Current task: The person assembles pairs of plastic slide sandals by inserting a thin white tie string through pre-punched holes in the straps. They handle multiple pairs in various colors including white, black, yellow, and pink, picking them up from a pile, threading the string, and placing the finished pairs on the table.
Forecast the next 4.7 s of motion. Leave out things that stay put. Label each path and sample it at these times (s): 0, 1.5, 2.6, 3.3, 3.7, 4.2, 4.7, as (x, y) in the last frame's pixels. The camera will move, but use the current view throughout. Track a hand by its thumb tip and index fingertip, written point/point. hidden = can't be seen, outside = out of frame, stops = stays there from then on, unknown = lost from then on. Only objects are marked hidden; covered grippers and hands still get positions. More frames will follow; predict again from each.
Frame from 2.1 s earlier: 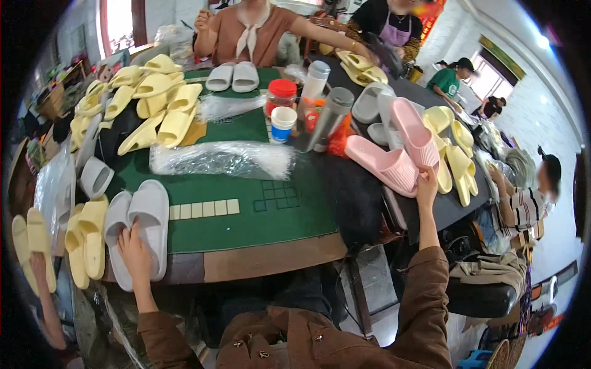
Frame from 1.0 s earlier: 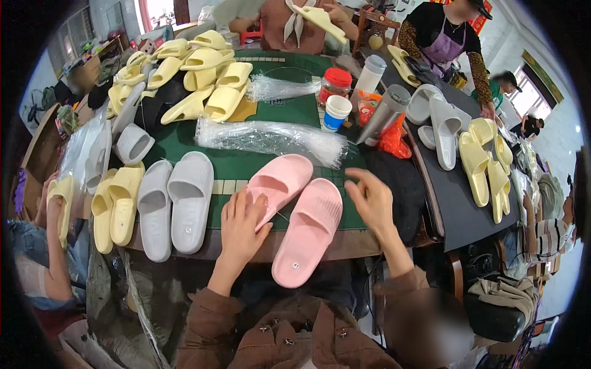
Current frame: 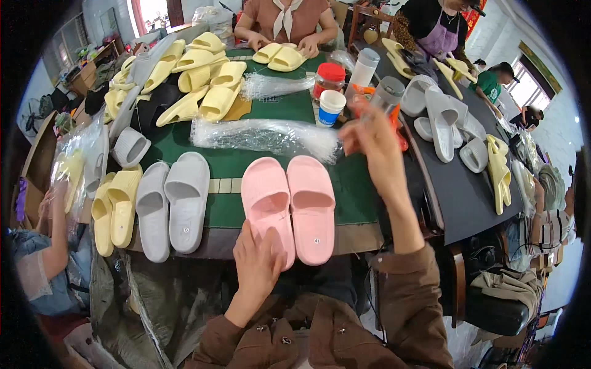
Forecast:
thin white tie string: (339, 149) (314, 160) (302, 218) (296, 216) (296, 202) (298, 202) (297, 171)
left hand: (280, 254)/(270, 230) (274, 240)/(275, 223) (270, 252)/(274, 232) (300, 220)/(283, 196) (297, 207)/(288, 200) (301, 205)/(289, 199) (305, 207)/(293, 211)
right hand: (361, 126)/(352, 110) (329, 156)/(322, 154) (332, 212)/(326, 208) (302, 201)/(304, 201) (299, 199)/(303, 205) (309, 218)/(309, 200) (303, 157)/(302, 154)

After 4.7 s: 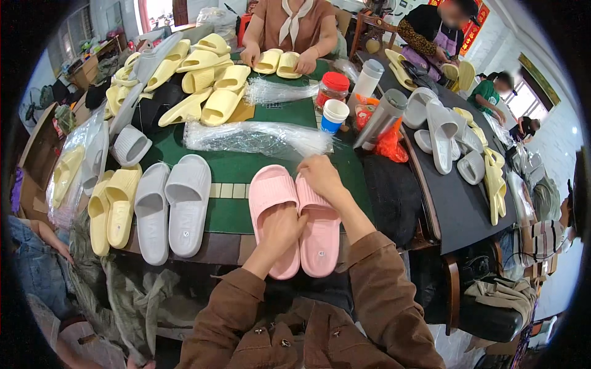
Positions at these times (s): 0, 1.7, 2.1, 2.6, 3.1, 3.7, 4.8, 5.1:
light gray ribbed slide sandal: (441, 135) (441, 135) (441, 135) (441, 135) (441, 135) (441, 132) (440, 202) (436, 199)
thin white tie string: (297, 179) (290, 165) (289, 167) (288, 166) (287, 180) stops
left hand: (305, 215)/(292, 218) (284, 165)/(284, 165) (286, 168)/(286, 165) (285, 168)/(286, 163) (282, 171)/(283, 171) stops
right hand: (304, 165)/(303, 162) (297, 158)/(294, 159) (294, 161)/(293, 162) (291, 162)/(292, 160) (392, 147)/(387, 150) (427, 158)/(451, 155) (465, 231)/(471, 214) (452, 199)/(455, 178)

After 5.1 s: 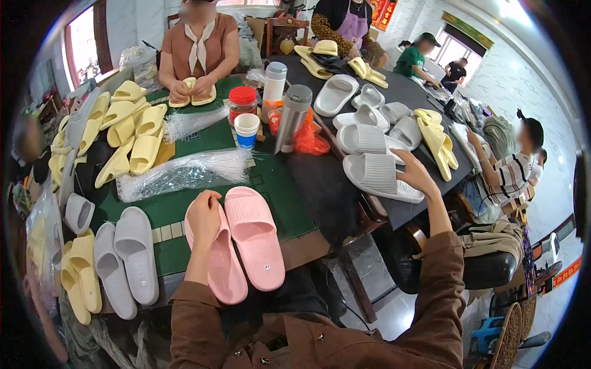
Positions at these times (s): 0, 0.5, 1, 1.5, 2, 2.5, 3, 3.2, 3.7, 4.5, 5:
pink slide sandal: (218, 251) (218, 251) (213, 244) (193, 242) (73, 275) stops
pink slide sandal: (254, 237) (254, 237) (256, 236) (241, 239) (94, 261) stops
light gray ribbed slide sandal: (379, 177) (390, 177) (391, 185) (392, 182) (393, 183) (230, 242) (218, 231) (218, 245) stops
light gray ribbed slide sandal: (371, 141) (401, 158) (401, 161) (402, 160) (404, 158) (263, 184) (211, 247) (214, 238) (199, 251) (207, 252) (210, 251)
thin white tie string: hidden hidden hidden hidden hidden hidden hidden hidden (259, 206) (250, 193) (216, 194)
left hand: (213, 198)/(217, 197) (216, 194)/(219, 192) (239, 253)/(235, 237) (232, 249)/(226, 241) (82, 259)/(78, 255) (115, 264)/(110, 253) (221, 249)/(207, 222) (222, 238)/(208, 213) (218, 244)/(198, 225) (225, 248)/(207, 225) (220, 213)/(215, 199)
right hand: (395, 172)/(393, 151) (404, 163)/(405, 153) (404, 177)/(405, 170) (405, 175)/(403, 166) (406, 175)/(405, 171) (264, 212)/(266, 200) (267, 204)/(258, 192) (267, 194)/(261, 182) (267, 193)/(261, 172) (257, 189)/(257, 188) (230, 189)/(229, 189)

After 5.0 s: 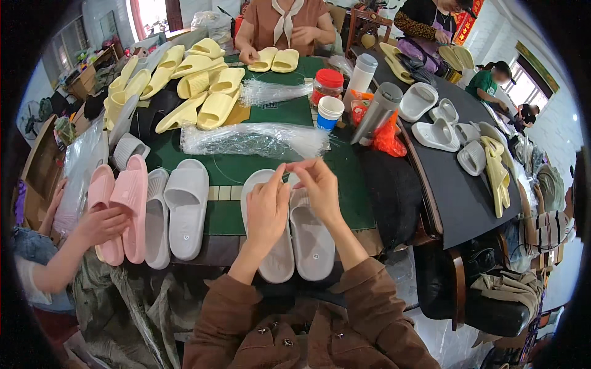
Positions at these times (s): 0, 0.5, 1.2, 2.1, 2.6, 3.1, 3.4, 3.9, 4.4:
thin white tie string: (285, 168) (293, 204) (290, 240) (294, 229) (294, 225) (292, 214) (296, 165) (283, 167) (281, 162)
left hand: (285, 188)/(283, 173) (225, 181)/(236, 175) (286, 247)/(293, 244) (304, 240)/(277, 205) (296, 228)/(275, 207) (295, 213)/(280, 209) (296, 210)/(281, 207) (295, 213)/(277, 198) (301, 216)/(284, 212)
right hand: (301, 167)/(299, 166) (320, 207)/(312, 204) (292, 229)/(288, 234) (300, 218)/(302, 204) (302, 214)/(304, 215) (301, 222)/(299, 209) (304, 166)/(306, 164) (292, 153)/(293, 155) (281, 152)/(282, 154)

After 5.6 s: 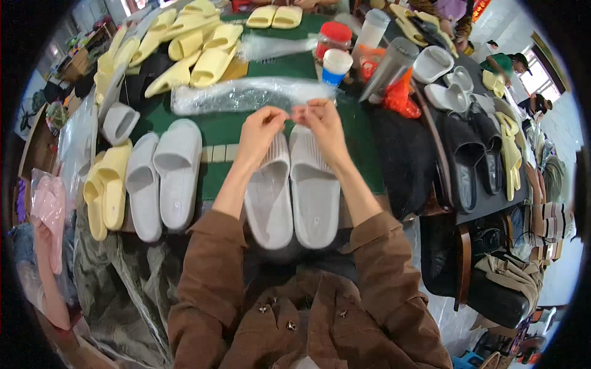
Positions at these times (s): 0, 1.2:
left hand: (283, 116)/(286, 118) (295, 121)/(293, 113)
right hand: (308, 109)/(306, 105) (301, 122)/(296, 114)

